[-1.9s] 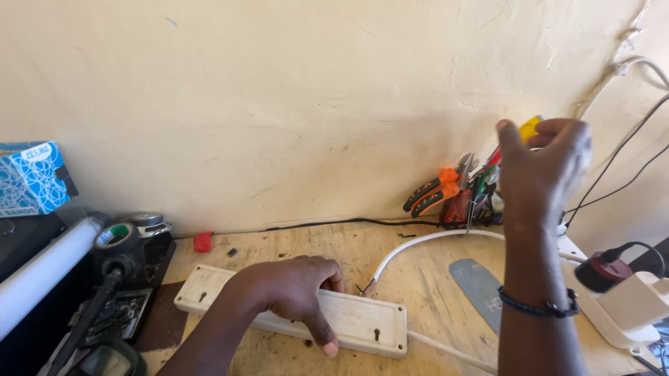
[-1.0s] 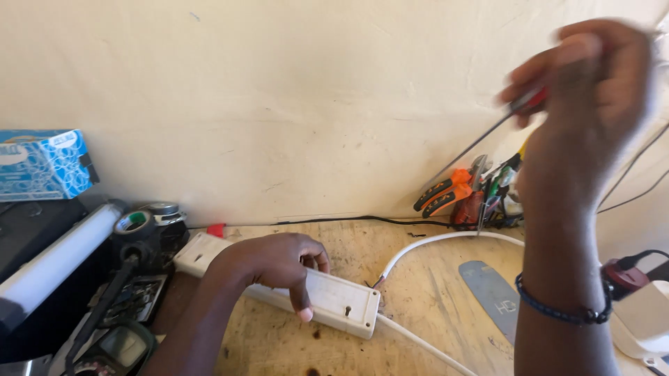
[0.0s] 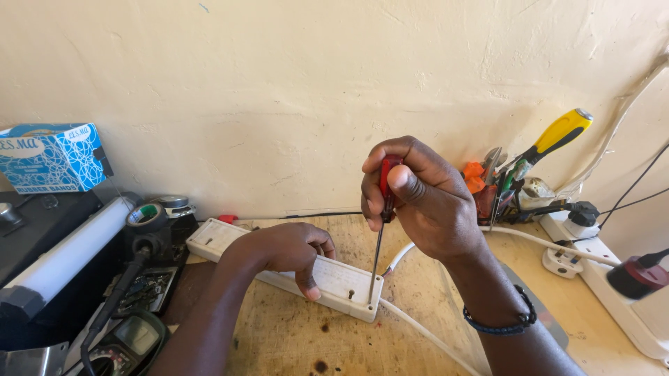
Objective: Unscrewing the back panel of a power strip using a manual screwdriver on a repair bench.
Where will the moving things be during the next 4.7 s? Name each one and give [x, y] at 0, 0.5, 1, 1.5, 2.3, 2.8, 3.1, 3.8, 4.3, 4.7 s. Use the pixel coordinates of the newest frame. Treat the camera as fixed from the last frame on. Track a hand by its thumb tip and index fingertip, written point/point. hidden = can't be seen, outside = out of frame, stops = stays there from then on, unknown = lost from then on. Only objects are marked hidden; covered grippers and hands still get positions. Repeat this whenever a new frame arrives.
red-handled screwdriver: [385, 217] [388, 224] [376, 243] [381, 239] [380, 238] [380, 237] [383, 241] [379, 236] [386, 249] [381, 238]
left hand: [310, 295]/[331, 263] [309, 291]/[333, 262] [359, 305]/[383, 280] [371, 306]/[374, 302] [366, 303]/[380, 305] [377, 315]/[368, 298] [357, 295]/[373, 282] [356, 319]/[381, 283] stops
right hand: [395, 174]/[369, 171] [401, 181]/[375, 176] [378, 215]/[360, 213] [347, 192]/[380, 214] [355, 211]/[345, 179] [343, 205]/[365, 189] [374, 205]/[352, 203] [384, 224]/[363, 207] [390, 234]/[370, 232] [386, 216]/[363, 207]

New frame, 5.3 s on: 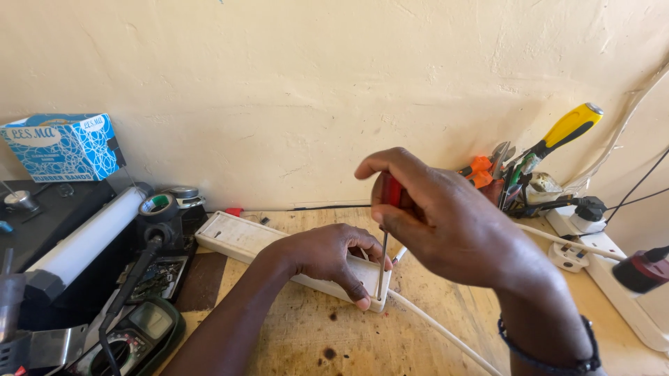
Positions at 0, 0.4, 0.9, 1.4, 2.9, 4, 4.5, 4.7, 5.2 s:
red-handled screwdriver: [387, 228] [398, 230] [392, 226] [390, 222] [407, 212] [403, 217] [401, 207] [400, 204] [404, 200]
left hand: [366, 307]/[386, 273] [366, 307]/[386, 271] [366, 307]/[387, 272] [366, 307]/[386, 273] [365, 307]/[388, 271] [364, 307]/[384, 268] [398, 254]/[405, 247] [402, 259]/[395, 250] [393, 259]/[406, 247]
right hand: [375, 209]/[359, 181] [371, 213]/[367, 152] [348, 221]/[368, 152] [363, 204]/[371, 167] [400, 199]/[395, 170] [386, 200]/[370, 192] [380, 179]/[372, 133] [396, 184]/[388, 150] [405, 169]/[388, 133]

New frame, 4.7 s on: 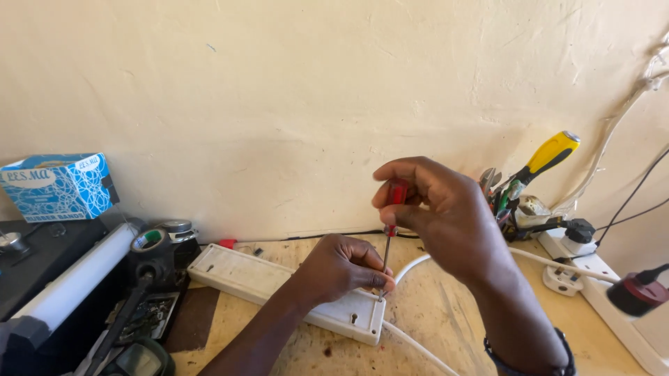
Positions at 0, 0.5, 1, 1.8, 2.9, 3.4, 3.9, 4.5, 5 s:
left hand: [395, 286]/[388, 277] [387, 287]/[399, 274] [398, 291]/[381, 280] [390, 289]/[385, 280] [386, 287]/[384, 278] [400, 294]/[371, 282] [398, 301]/[379, 289] [391, 297]/[394, 290] [392, 298]/[396, 290]
right hand: [385, 214]/[376, 181] [393, 199]/[375, 165] [384, 205]/[369, 176] [380, 211]/[366, 173] [374, 215]/[364, 177] [369, 205]/[366, 167] [368, 209]/[363, 179] [392, 206]/[375, 167] [378, 213]/[414, 141]

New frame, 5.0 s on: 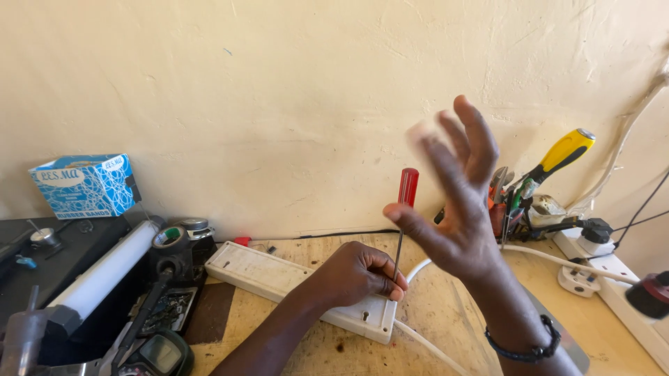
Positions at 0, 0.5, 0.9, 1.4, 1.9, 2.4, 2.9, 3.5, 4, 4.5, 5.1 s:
left hand: [402, 295]/[406, 286] [403, 295]/[405, 288] [409, 305]/[386, 293] [391, 299]/[401, 290] [378, 289]/[391, 295] [377, 285]/[390, 284] [382, 348]/[400, 302] [384, 343]/[401, 301] [407, 340]/[403, 295] stops
right hand: [387, 209]/[422, 138] [386, 194]/[386, 160] [386, 208]/[382, 167] [375, 212]/[374, 171] [404, 205]/[392, 164] [408, 202]/[395, 161] [384, 217]/[380, 174] [405, 219]/[385, 182] [403, 211]/[381, 192] [395, 209]/[386, 166] [398, 215]/[390, 164]

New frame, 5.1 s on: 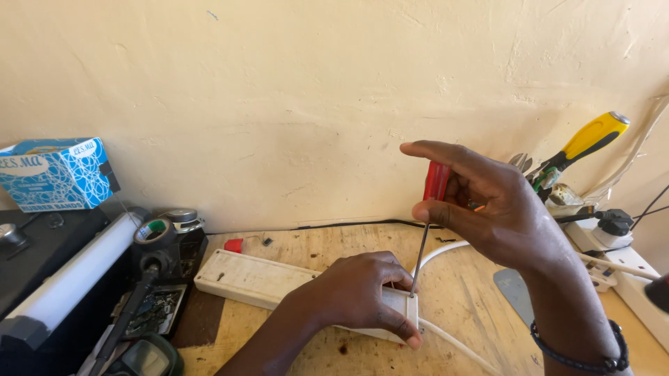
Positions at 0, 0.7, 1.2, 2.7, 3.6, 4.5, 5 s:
red-handled screwdriver: [428, 222] [447, 212] [380, 191] [306, 214] [304, 214] [291, 217] [298, 214]
left hand: [419, 346]/[412, 294] [411, 340]/[404, 293] [343, 218]/[335, 249] [307, 194]/[316, 234] [299, 206]/[321, 202] [309, 203]/[283, 205] [311, 203]/[313, 202]
right hand: [413, 210]/[404, 151] [460, 200]/[441, 159] [380, 169]/[375, 121] [275, 197]/[291, 167] [287, 170]/[273, 165] [271, 188]/[253, 145] [306, 167]/[268, 154]

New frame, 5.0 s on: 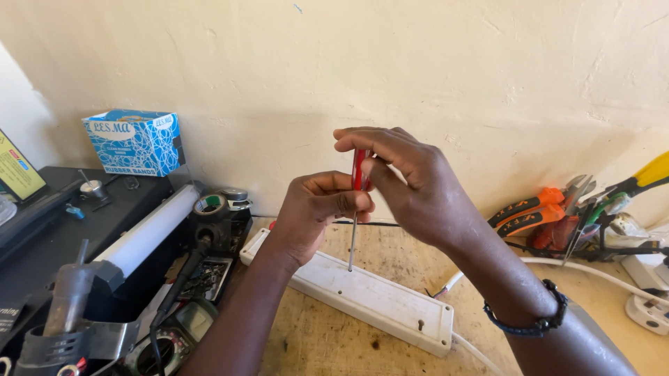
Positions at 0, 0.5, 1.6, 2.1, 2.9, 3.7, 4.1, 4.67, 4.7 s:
left hand: [369, 198]/[368, 197] [356, 192]/[382, 202] [362, 193]/[377, 204] [354, 182]/[377, 193] [370, 200]/[367, 190] [370, 196]/[349, 191] [369, 197]/[361, 188] [371, 202]/[366, 193] [371, 202]/[373, 193]
right hand: [373, 162]/[339, 146] [357, 173]/[343, 137] [370, 166]/[340, 140] [387, 161]/[347, 146] [362, 173]/[336, 134] [348, 175]/[335, 140] [355, 173]/[337, 143] [358, 167]/[341, 138] [362, 164]/[345, 134]

